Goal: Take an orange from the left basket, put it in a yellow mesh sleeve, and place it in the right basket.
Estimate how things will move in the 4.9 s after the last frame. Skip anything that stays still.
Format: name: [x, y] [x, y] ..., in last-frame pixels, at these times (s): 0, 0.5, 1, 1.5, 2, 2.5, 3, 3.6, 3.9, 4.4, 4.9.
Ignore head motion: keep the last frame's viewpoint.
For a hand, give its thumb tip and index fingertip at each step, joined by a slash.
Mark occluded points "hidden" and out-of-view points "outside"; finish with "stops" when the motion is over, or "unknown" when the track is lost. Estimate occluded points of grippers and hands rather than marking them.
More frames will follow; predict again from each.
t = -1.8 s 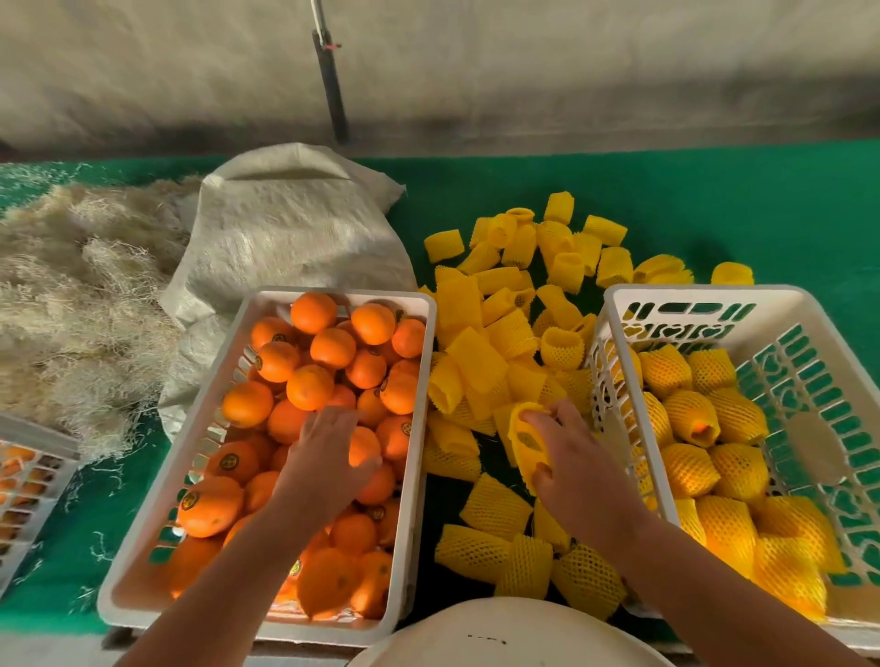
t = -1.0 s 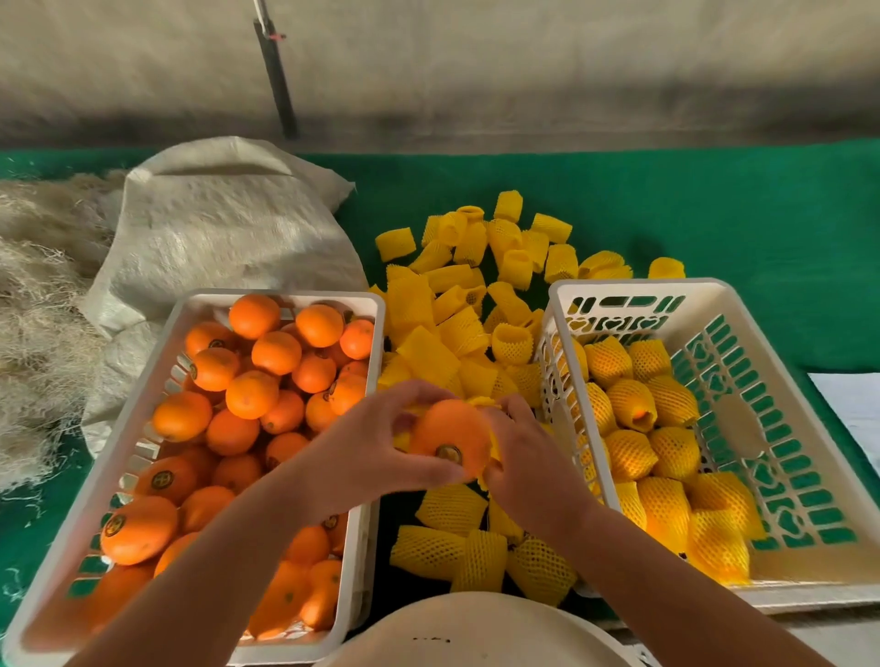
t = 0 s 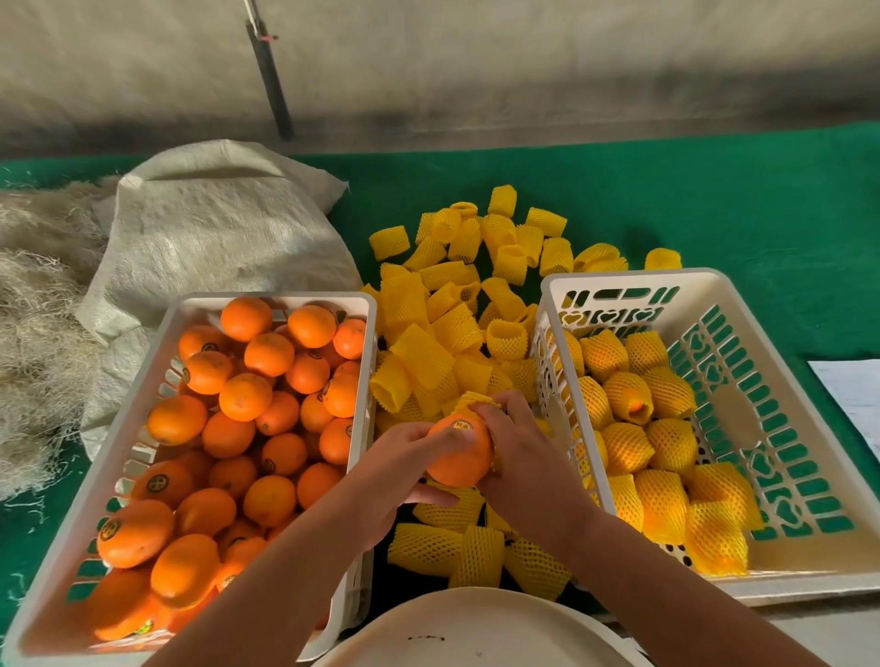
orange with sticker: [459, 448] [449, 447] [441, 424] [424, 415] [447, 406] [460, 399] [493, 405] [526, 435] [667, 432] [660, 526] [660, 542]
yellow mesh sleeve: [474, 413] [477, 423] [453, 401] [438, 393] [452, 402] [461, 396] [493, 405] [526, 435] [667, 432] [660, 526] [660, 542]
left hand: [476, 430]/[467, 432] [470, 427]/[445, 426] [478, 436]/[440, 415] [456, 428]/[411, 387] [460, 449]/[415, 385] [474, 454]/[423, 391] [441, 440]/[424, 406] [488, 437]/[500, 423] [417, 509]/[397, 458] [400, 537]/[389, 484] [401, 533]/[393, 488]
right hand: [462, 468]/[466, 406] [468, 460]/[471, 398] [458, 463]/[461, 401] [450, 478]/[430, 407] [419, 447]/[490, 335] [430, 422]/[502, 343] [458, 438]/[521, 345] [504, 454]/[521, 397] [638, 454]/[664, 389] [670, 571]/[645, 487] [603, 472]/[589, 438]

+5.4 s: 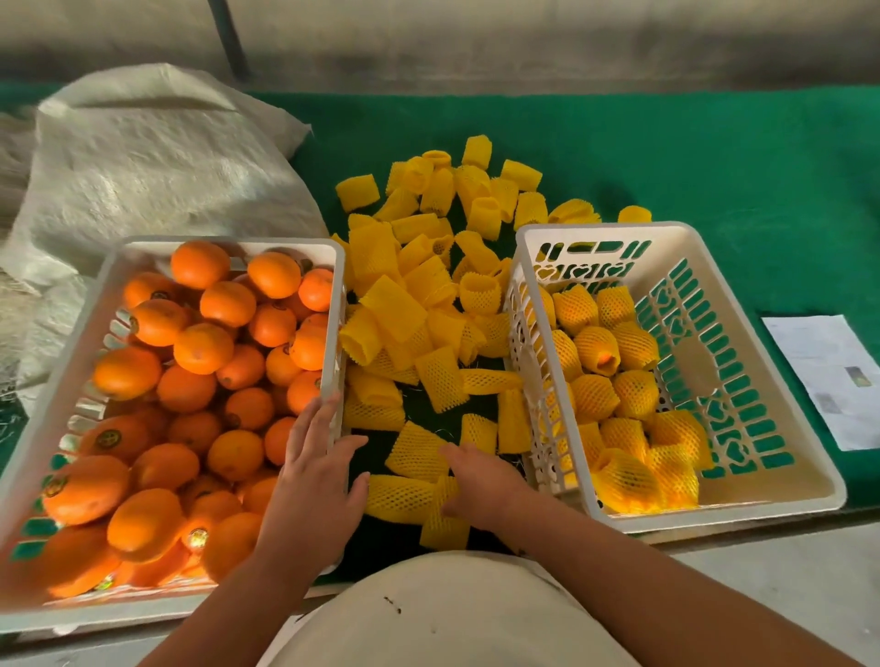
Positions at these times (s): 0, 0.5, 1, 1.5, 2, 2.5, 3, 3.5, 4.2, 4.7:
orange with sticker: [307, 393] [307, 393] [307, 393] [307, 393] [307, 393] [306, 392] [270, 386] [341, 351] [375, 378] [397, 379]
yellow mesh sleeve: [445, 516] [426, 409] [418, 404] [425, 409] [432, 411] [435, 418] [448, 406] [431, 408] [453, 406] [456, 405]
left hand: [370, 473]/[368, 438] [375, 473]/[372, 434] [378, 424]/[388, 408] [264, 450]/[258, 424] [304, 444]/[283, 415] [324, 411]/[291, 377] [289, 396]/[257, 379] [336, 364]/[342, 331] [379, 399]/[375, 357] [413, 425]/[374, 350]
right hand: [444, 509]/[441, 450] [450, 413]/[455, 377] [445, 382]/[439, 362] [440, 399]/[430, 371] [441, 408]/[432, 376] [444, 413]/[432, 383] [468, 387]/[446, 371] [455, 378]/[429, 362] [466, 392]/[442, 349] [465, 377]/[436, 332]

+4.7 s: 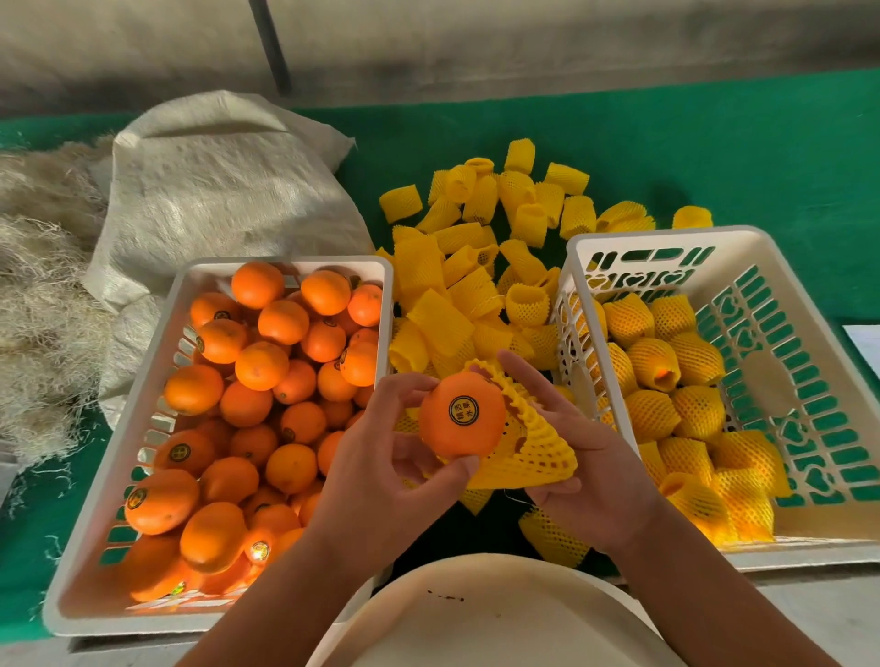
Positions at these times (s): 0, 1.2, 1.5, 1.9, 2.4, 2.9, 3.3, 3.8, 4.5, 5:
orange with sticker: [462, 417] [478, 448] [482, 437] [488, 442] [493, 447] [487, 449] [522, 442] [723, 392] [740, 375] [736, 380]
yellow mesh sleeve: [516, 435] [493, 453] [491, 446] [493, 453] [494, 458] [489, 457] [517, 442] [719, 394] [737, 372] [740, 381]
left hand: [477, 461]/[434, 382] [481, 481]/[486, 410] [466, 457]/[472, 403] [475, 457]/[481, 411] [460, 446]/[474, 411] [458, 441]/[475, 411] [450, 424]/[460, 403] [414, 510]/[412, 453] [404, 508]/[423, 464] [368, 432]/[351, 398]
right hand: [526, 407]/[494, 359] [501, 419]/[488, 384] [504, 422]/[493, 378] [486, 472]/[474, 386] [529, 420]/[516, 386] [509, 431]/[519, 361] [494, 474]/[504, 390] [695, 389]/[739, 365] [723, 378]/[759, 366] [559, 421]/[573, 387]

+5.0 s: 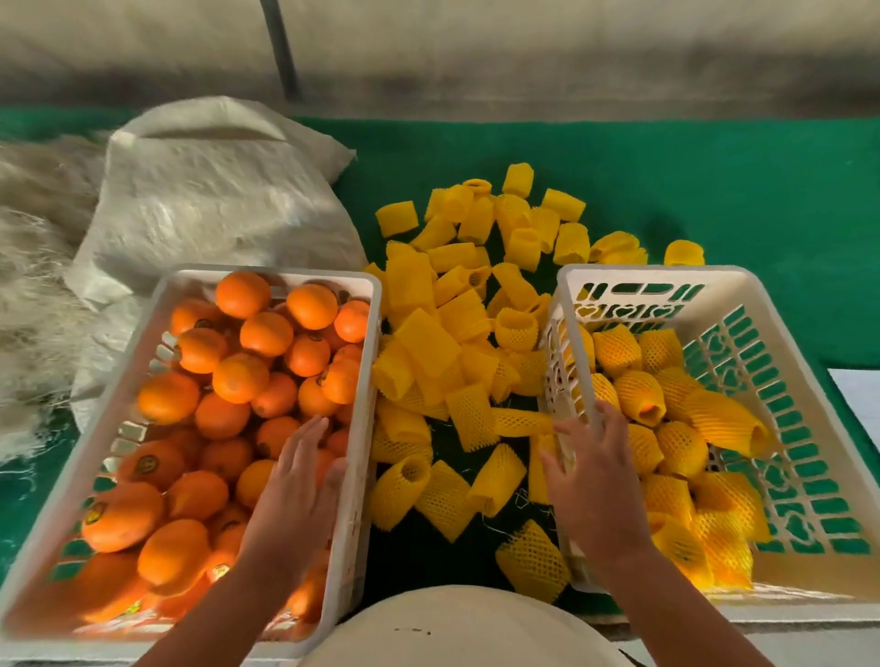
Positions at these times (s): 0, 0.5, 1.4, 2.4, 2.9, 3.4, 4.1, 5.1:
orange with sticker: [311, 473] [310, 474] [283, 486] [441, 502] [409, 505] [393, 436] [440, 476] [436, 464]
yellow mesh sleeve: [399, 492] [399, 492] [387, 494] [470, 439] [452, 485] [442, 484] [459, 440] [455, 448]
left hand: [342, 457]/[328, 419] [318, 497]/[312, 450] [305, 500]/[268, 453] [452, 493]/[458, 447] [405, 497]/[417, 468] [379, 422]/[387, 411] [462, 503]/[436, 445] [434, 491]/[414, 424]
right hand: [539, 454]/[555, 420] [543, 462]/[556, 426] [387, 491]/[393, 487] [464, 479]/[472, 444] [467, 475]/[451, 456] [464, 520]/[442, 495] [460, 481]/[454, 417] [458, 428]/[427, 436]

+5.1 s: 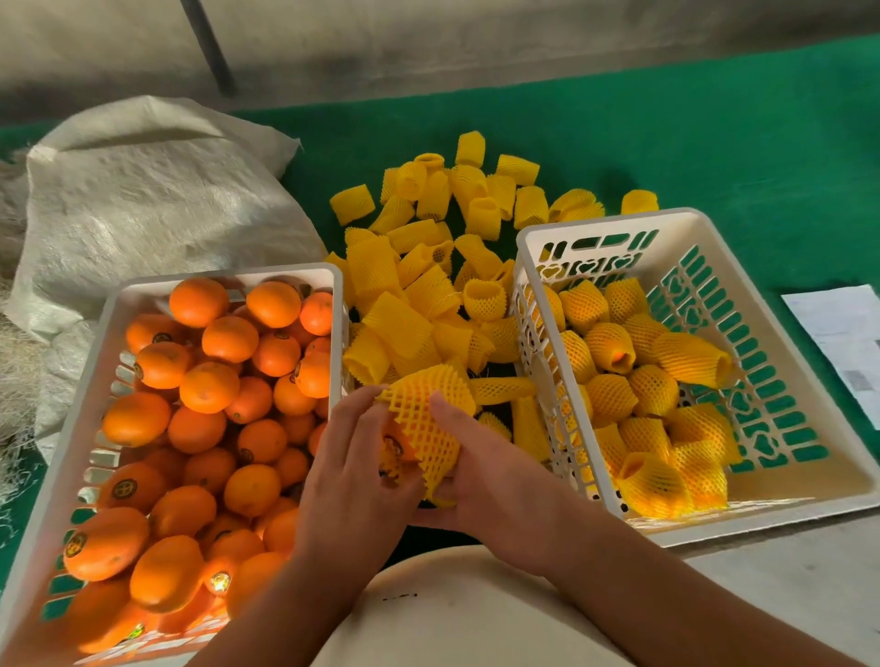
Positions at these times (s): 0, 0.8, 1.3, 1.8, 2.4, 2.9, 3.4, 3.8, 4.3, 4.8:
orange with sticker: [413, 437] [641, 340] [633, 309] stops
yellow mesh sleeve: [429, 419] [649, 333] [637, 305] stops
orange with sticker: [315, 374] [315, 374] [315, 374] [315, 374] [318, 367] [291, 417] [424, 498] [423, 477] [422, 450] [407, 433]
yellow mesh sleeve: [492, 429] [492, 429] [492, 429] [492, 429] [492, 429] [482, 444] [433, 429] [440, 439] [446, 417] [424, 407]
left hand: [416, 464]/[387, 403] [360, 492]/[354, 434] [358, 495]/[356, 437] [345, 456]/[317, 402] [338, 386]/[311, 348] [328, 431]/[274, 387] [458, 549]/[449, 446] [452, 487]/[433, 458] [460, 463]/[426, 415] [446, 441]/[406, 409]
right hand: [429, 400]/[403, 413] [638, 311]/[641, 339] [628, 297]/[650, 321] [581, 373]/[584, 369] [536, 405]/[570, 363] [463, 492]/[468, 476] [433, 436]/[427, 440] [460, 478]/[435, 449] [435, 470]/[437, 405] [424, 479]/[411, 408]

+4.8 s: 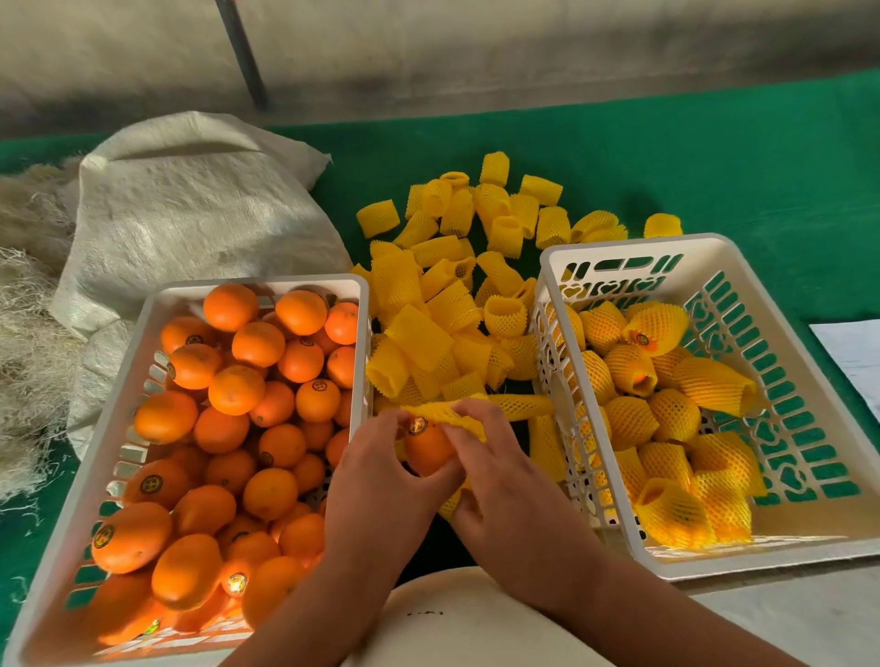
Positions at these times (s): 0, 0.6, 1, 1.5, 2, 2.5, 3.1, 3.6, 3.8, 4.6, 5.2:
orange with sticker: [430, 444] [418, 427] [438, 426] [461, 436] [482, 437] [616, 337] [596, 336] stops
yellow mesh sleeve: [447, 419] [435, 422] [448, 424] [461, 436] [481, 437] [615, 337] [596, 334] stops
orange: [235, 389] [235, 389] [235, 389] [235, 389] [235, 389] [235, 389] [235, 389] [235, 389] [235, 389] [280, 409] [415, 475]
left hand: [469, 454]/[430, 421] [425, 456]/[389, 397] [452, 465]/[404, 401] [446, 427]/[434, 412] [457, 415]/[465, 402] [390, 502]/[389, 452] [387, 508]/[397, 464] [351, 429]/[329, 393] [305, 400]/[282, 367] [306, 408]/[264, 382] [446, 502]/[420, 436]
right hand: [445, 491]/[435, 420] [421, 465]/[475, 360] [419, 443]/[476, 372] [438, 470]/[475, 374] [488, 417]/[487, 391] [610, 320]/[646, 320] [596, 357]/[626, 338] [557, 398]/[580, 367] [554, 401]/[581, 369] [551, 409]/[580, 363] [506, 450]/[501, 436]

